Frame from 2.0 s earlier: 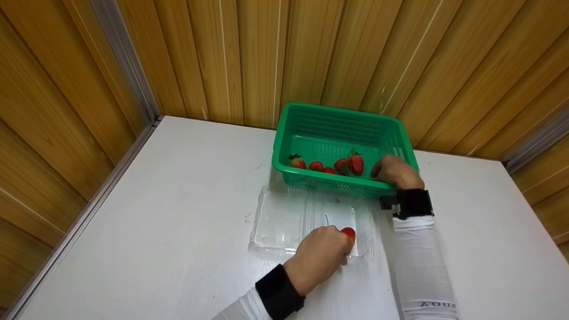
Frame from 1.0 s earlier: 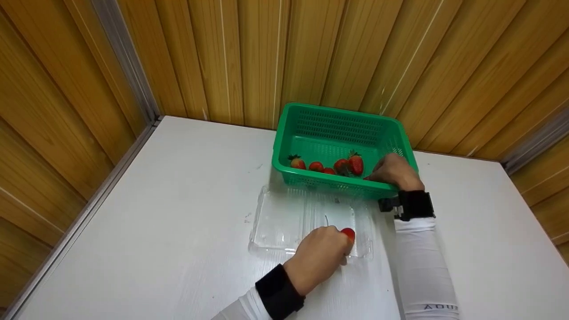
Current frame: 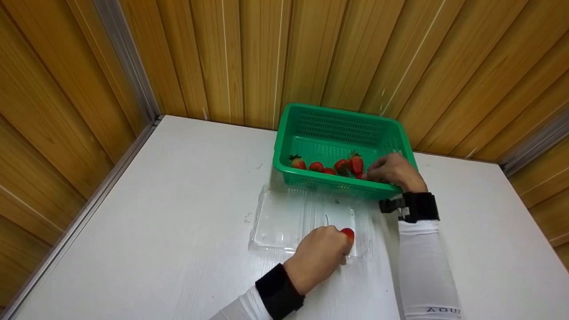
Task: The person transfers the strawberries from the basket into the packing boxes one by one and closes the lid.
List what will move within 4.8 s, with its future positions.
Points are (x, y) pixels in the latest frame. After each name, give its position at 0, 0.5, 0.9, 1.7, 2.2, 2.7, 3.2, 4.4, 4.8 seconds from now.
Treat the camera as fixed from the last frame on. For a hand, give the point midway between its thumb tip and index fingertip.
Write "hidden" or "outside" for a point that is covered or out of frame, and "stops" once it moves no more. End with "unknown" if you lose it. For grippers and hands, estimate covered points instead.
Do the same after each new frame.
large red strawberry: (364, 177) (366, 174) (370, 173) (376, 172) (379, 171) (381, 177) (375, 188) (338, 205) (331, 209)
right hand: (370, 178) (372, 173) (374, 171) (383, 172) (385, 170) (387, 175) (380, 187) (342, 205) (335, 209)

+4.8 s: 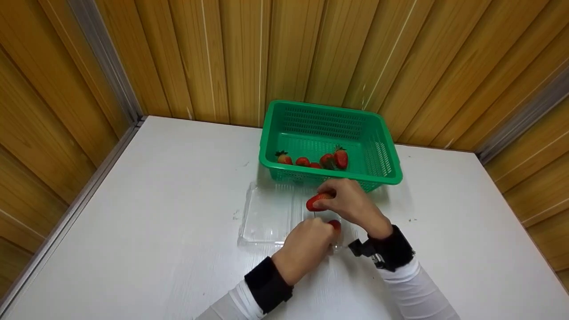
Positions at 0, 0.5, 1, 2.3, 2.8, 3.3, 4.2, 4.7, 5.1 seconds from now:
large red strawberry: (317, 202) (316, 203) (314, 208) (311, 213) stops
right hand: (321, 202) (320, 203) (319, 207) (315, 214) (315, 214) (316, 213) (315, 212) (316, 209) (320, 203)

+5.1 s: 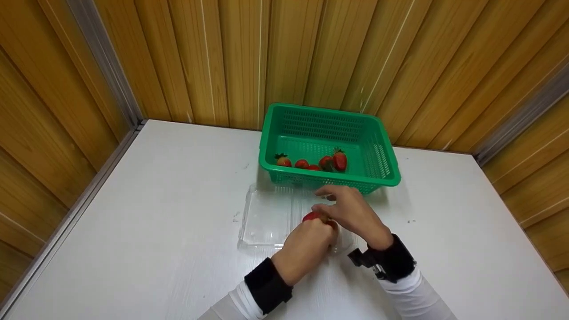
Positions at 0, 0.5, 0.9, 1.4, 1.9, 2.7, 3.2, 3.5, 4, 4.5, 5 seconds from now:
left hand: (332, 241) (330, 241) (331, 243) (331, 245) (334, 248) stops
right hand: (319, 205) (324, 192) (334, 176) (342, 159) (348, 152) (355, 146) (356, 146) (355, 148) (353, 150) stops

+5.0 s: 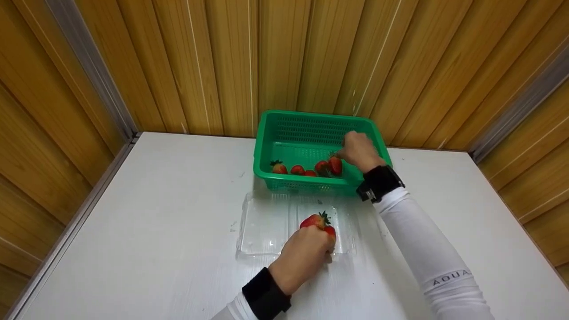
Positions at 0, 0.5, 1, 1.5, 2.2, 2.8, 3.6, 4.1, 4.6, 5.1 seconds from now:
right hand: (347, 157) (342, 161) (339, 167) (336, 165) (335, 164) (340, 170) (341, 169) stops

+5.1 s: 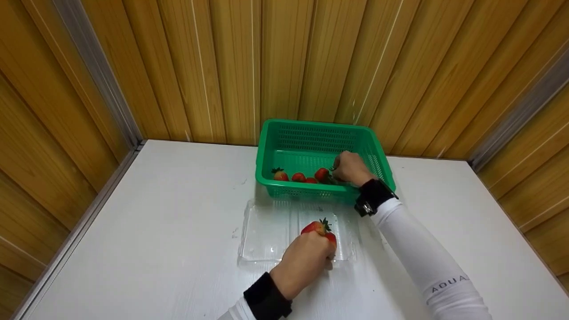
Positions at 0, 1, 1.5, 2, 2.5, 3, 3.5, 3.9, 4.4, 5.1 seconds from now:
red strawberry with leafy top: (339, 169) (345, 163) (345, 165) (348, 172) (351, 183) (351, 190) (349, 193) (347, 195) (343, 199) (337, 207)
right hand: (344, 177) (344, 170) (344, 169) (346, 173) (351, 183) (352, 191) (350, 195) (346, 199) (343, 203) (337, 209)

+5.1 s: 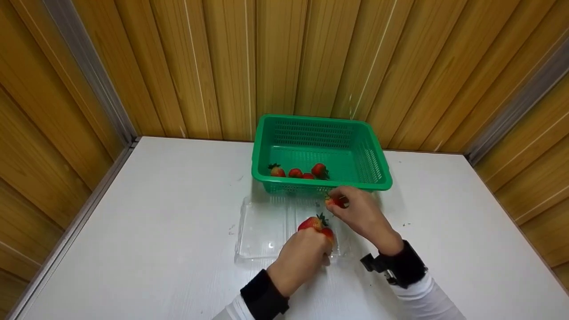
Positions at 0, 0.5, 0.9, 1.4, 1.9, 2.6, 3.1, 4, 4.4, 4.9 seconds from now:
red strawberry with leafy top: (334, 203) (330, 207) (328, 209) (326, 210) (325, 212) (323, 215) stops
right hand: (334, 205) (329, 209) (326, 211) (326, 213) (326, 216) (328, 221) stops

